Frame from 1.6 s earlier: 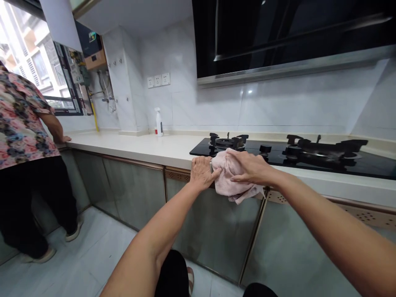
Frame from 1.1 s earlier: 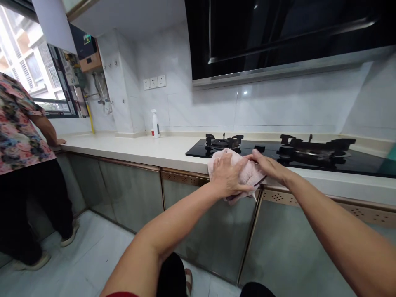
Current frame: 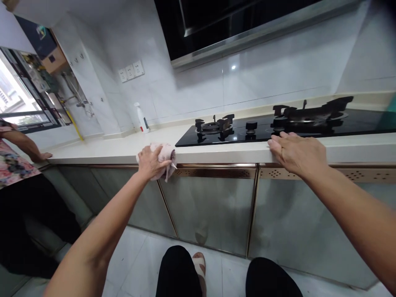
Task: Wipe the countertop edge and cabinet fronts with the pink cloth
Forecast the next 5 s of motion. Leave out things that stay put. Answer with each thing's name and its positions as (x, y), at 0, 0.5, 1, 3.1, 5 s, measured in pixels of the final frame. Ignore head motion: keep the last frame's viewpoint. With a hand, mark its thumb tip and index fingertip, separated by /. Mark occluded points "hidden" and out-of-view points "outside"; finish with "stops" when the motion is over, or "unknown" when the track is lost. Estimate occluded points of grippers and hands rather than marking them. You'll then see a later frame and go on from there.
pink cloth: (161, 159) (223, 154) (211, 153) (206, 173) (236, 175)
left hand: (170, 161)/(162, 146) (241, 160)/(228, 144) (219, 165)/(212, 146) unknown
right hand: (271, 143)/(271, 140) (273, 139)/(271, 141) (275, 140)/(271, 138) (212, 190)/(204, 178) (223, 182)/(223, 174)

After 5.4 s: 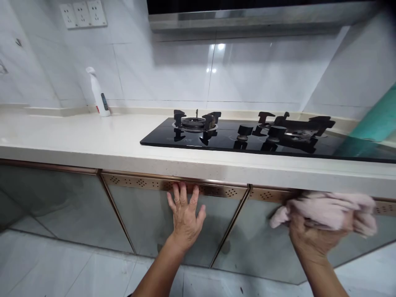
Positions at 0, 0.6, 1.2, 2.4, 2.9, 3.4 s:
pink cloth: (209, 196) (193, 195) (194, 221) (166, 199) (182, 201) (200, 203)
left hand: (199, 204)/(196, 187) (166, 204)/(158, 186) (164, 209)/(161, 191) (149, 205)/(144, 189) (180, 210)/(161, 192) (180, 216)/(162, 198)

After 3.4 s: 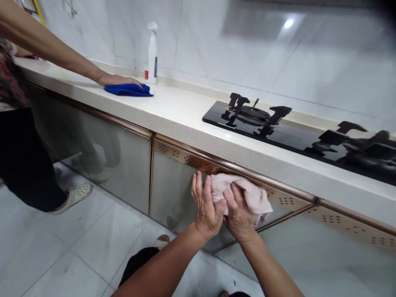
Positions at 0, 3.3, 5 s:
pink cloth: (241, 196) (309, 226) (266, 221)
left hand: (222, 200)/(209, 177) (239, 205)/(235, 185) (249, 213)/(244, 190)
right hand: (223, 203)/(227, 192) (270, 223)/(304, 220) (250, 223)/(271, 220)

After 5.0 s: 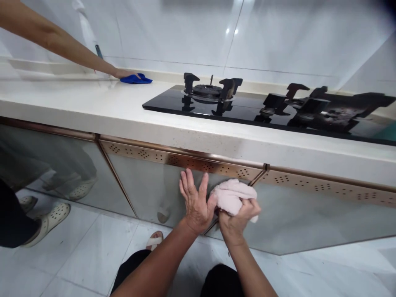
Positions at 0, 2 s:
left hand: (214, 194)/(204, 174) (176, 187)/(167, 167)

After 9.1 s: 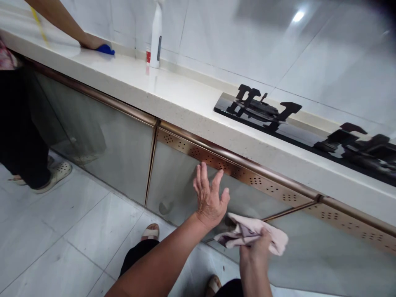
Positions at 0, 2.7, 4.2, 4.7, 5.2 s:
pink cloth: hidden (308, 213) hidden (266, 217) (240, 203)

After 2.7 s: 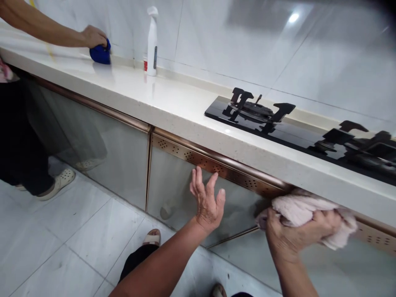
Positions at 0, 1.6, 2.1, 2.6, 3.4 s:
pink cloth: (308, 217) hidden (265, 222) (237, 207) (195, 184)
right hand: (268, 207)/(304, 207) (322, 233)/(353, 233) (310, 221)/(348, 231) (314, 224)/(350, 234) (286, 213)/(323, 215)

